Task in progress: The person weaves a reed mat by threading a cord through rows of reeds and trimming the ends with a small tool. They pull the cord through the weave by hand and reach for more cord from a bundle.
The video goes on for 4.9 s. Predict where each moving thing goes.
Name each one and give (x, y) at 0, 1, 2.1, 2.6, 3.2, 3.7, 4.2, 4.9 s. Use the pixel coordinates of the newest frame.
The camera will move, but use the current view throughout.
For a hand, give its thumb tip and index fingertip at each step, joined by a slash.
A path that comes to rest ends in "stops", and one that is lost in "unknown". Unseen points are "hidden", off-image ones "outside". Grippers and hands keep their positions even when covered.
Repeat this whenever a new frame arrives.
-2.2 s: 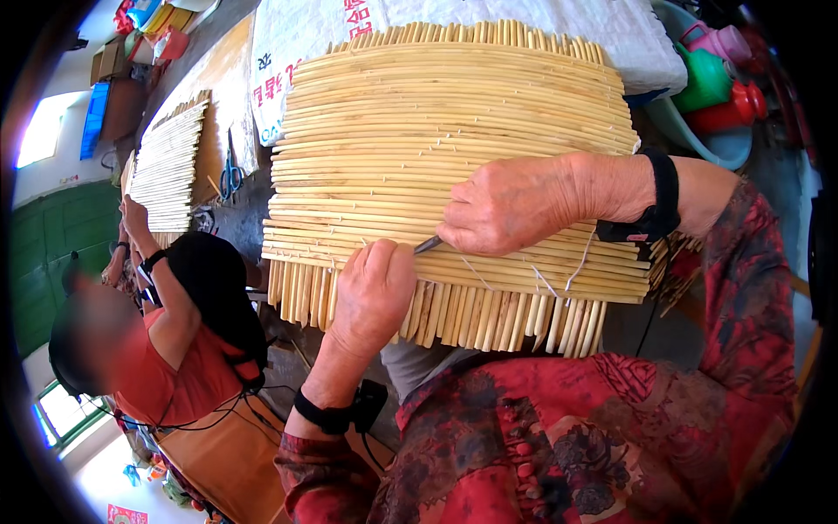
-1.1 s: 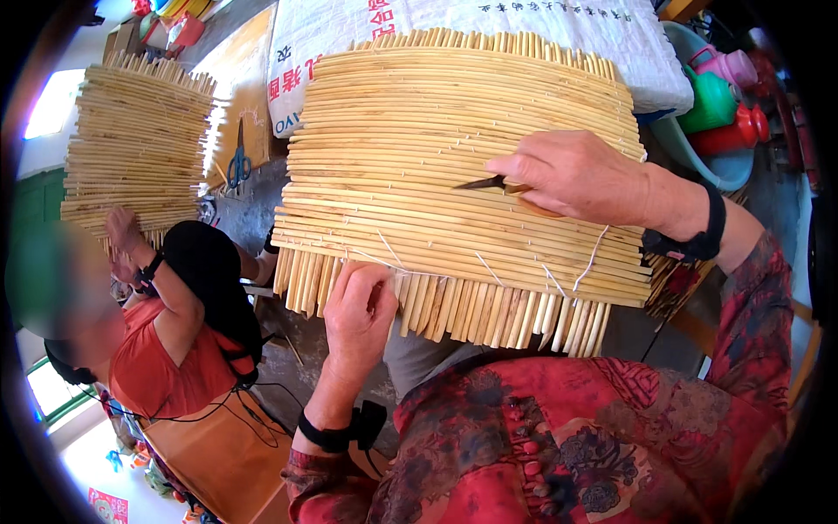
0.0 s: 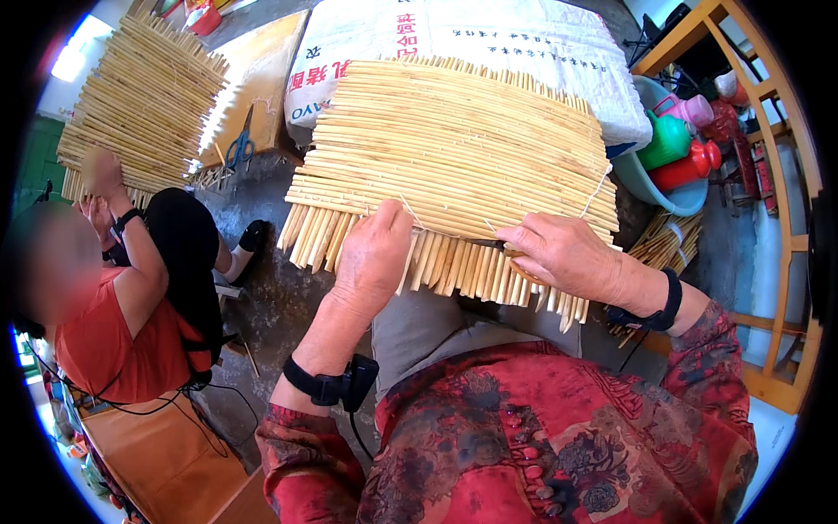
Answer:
copper-handled scissors: (508, 252) (495, 212) (516, 213) (519, 209) (522, 211) (513, 221) (487, 211) (508, 200)
woven reed mat: (452, 177) (457, 176) (475, 175) (482, 171) (487, 169) (487, 168) (480, 169) (486, 164)
left hand: (400, 236)/(401, 229) (430, 247)/(430, 240) (433, 246)/(425, 245) (429, 211)/(421, 212) (417, 215)/(419, 207) (421, 239)/(431, 215) (426, 230)/(432, 215) (426, 225)/(429, 224)
right hand: (522, 261)/(509, 234) (504, 226)/(498, 198) (524, 225)/(518, 199) (525, 223)/(523, 197) (527, 227)/(523, 199) (525, 240)/(517, 209) (507, 228)/(497, 201) (524, 221)/(520, 192)

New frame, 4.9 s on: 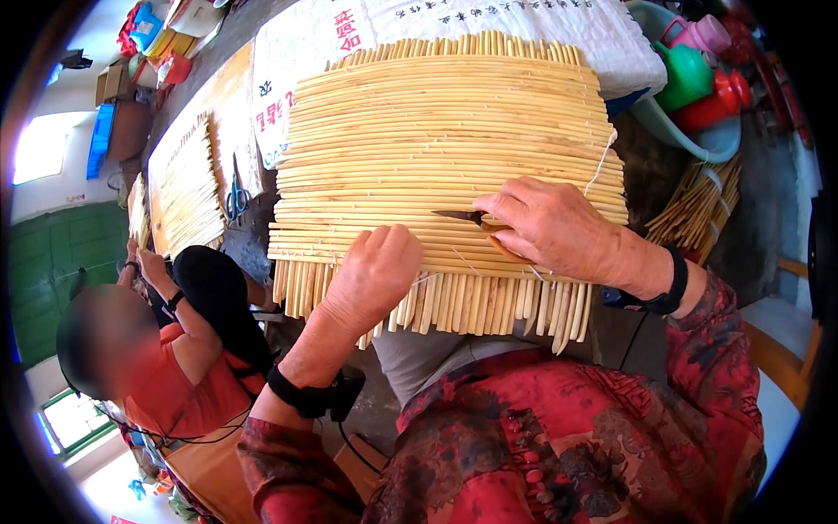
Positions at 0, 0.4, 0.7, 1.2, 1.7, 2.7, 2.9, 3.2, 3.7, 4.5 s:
copper-handled scissors: (478, 219) (480, 224) (470, 248) (504, 271) (522, 287) (470, 292) (464, 293) (481, 290) (486, 305) (497, 355)
woven reed mat: (448, 178) (443, 181) (431, 188) (422, 190) (422, 198) (412, 215) (410, 216) (409, 220) (424, 210) (432, 217)
left hand: (400, 258)/(401, 258) (384, 261)/(385, 252) (346, 354)/(344, 357) (385, 287)/(386, 279) (356, 279)/(355, 273) (365, 295)/(359, 292) (350, 291)/(348, 286) (338, 299)/(334, 291) (394, 293)/(390, 294) (440, 345)/(432, 338)
right hand: (503, 238)/(489, 206) (502, 242)/(493, 213) (497, 263)/(473, 236) (521, 288)/(510, 261) (537, 305)/(523, 275) (484, 307)/(469, 283) (481, 308)/(465, 284) (497, 307)/(482, 281) (502, 322)/(488, 295) (491, 372)/(487, 347)

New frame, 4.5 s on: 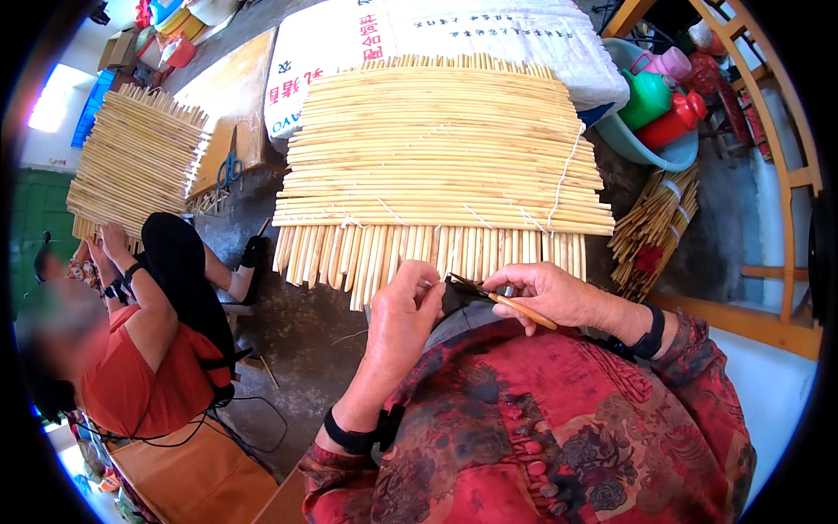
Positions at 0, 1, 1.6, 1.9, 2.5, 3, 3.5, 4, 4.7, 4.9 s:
copper-handled scissors: (495, 297) (494, 312) (476, 309) (473, 307) (518, 204) (479, 149) (477, 148) (477, 142) (481, 139) (477, 132)
woven reed mat: (439, 168) (439, 168) (439, 168) (439, 168) (424, 167) stops
left hand: (439, 289)/(432, 281) (430, 287)/(424, 282) (431, 293)/(426, 287) (429, 293)/(426, 288) (307, 343)/(306, 338) (349, 232)/(345, 220) (375, 253)/(371, 251) (372, 263)/(369, 256) (335, 252)/(329, 241) (323, 254)/(319, 243)
right hand: (493, 310)/(483, 295) (475, 318)/(472, 314) (453, 316)/(457, 312) (451, 319)/(457, 312) (524, 221)/(513, 190) (492, 160)/(484, 137) (485, 158)/(479, 137) (489, 150)/(483, 134) (494, 147)/(485, 130) (485, 146)/(478, 125)

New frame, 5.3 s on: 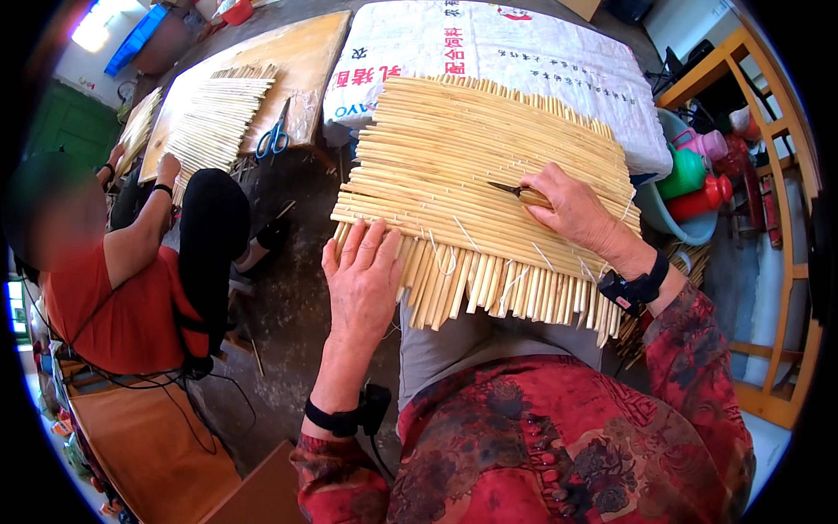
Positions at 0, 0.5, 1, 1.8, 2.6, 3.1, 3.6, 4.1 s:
copper-handled scissors: (524, 194) (539, 205) (582, 220) (580, 206) hidden hidden hidden hidden
woven reed mat: (487, 194) (492, 192) (506, 196) (512, 195) (561, 190) (542, 173) (536, 172) (522, 182)
left hand: (393, 259)/(391, 231) (390, 259)/(392, 233) (425, 270)/(426, 243) (485, 281)/(493, 261) (517, 244)/(519, 237) (509, 239)/(515, 233) (511, 241)/(511, 238) (512, 247)/(514, 246)
right hand: (531, 209)/(528, 184) (545, 221)/(541, 197) (575, 235)/(574, 212) (566, 213)/(564, 193) unknown

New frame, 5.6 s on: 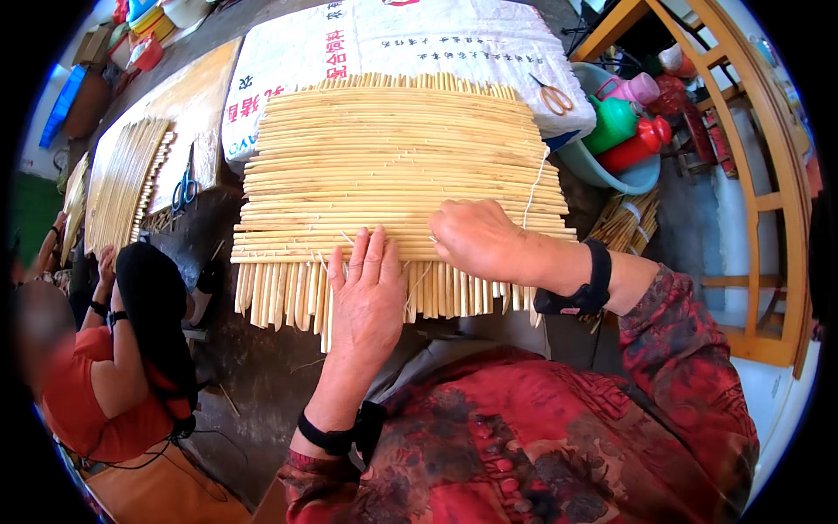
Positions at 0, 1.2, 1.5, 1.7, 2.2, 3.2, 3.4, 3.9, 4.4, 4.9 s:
left hand: (394, 277)/(389, 243) (403, 291)/(400, 288) (414, 310)/(412, 310) (430, 321)/(424, 322) (432, 344)/(428, 330) (427, 316)/(439, 327) (429, 319)/(440, 330) (420, 274)/(427, 274) (408, 265)/(412, 258) (425, 232)/(424, 224)

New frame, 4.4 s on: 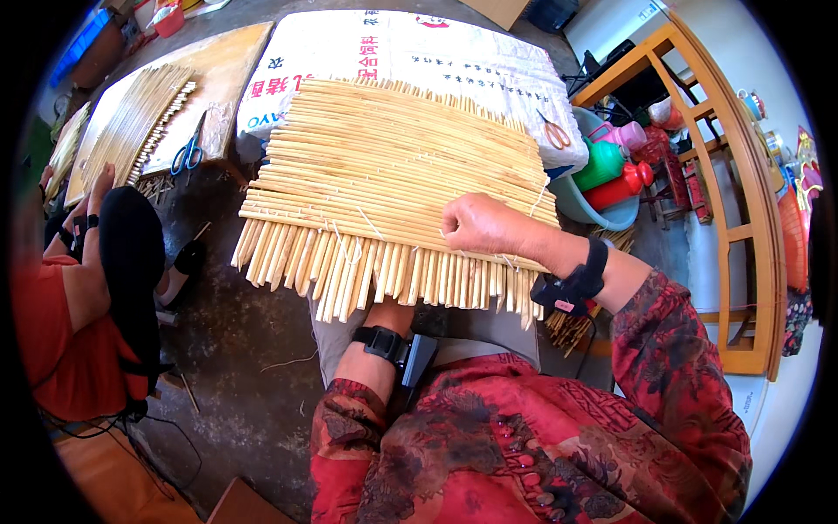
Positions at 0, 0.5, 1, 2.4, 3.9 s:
left hand: (401, 267)/(404, 262) (422, 237)/(420, 231) (431, 330)/(425, 313) (408, 252)/(420, 233) (467, 268)/(474, 255)

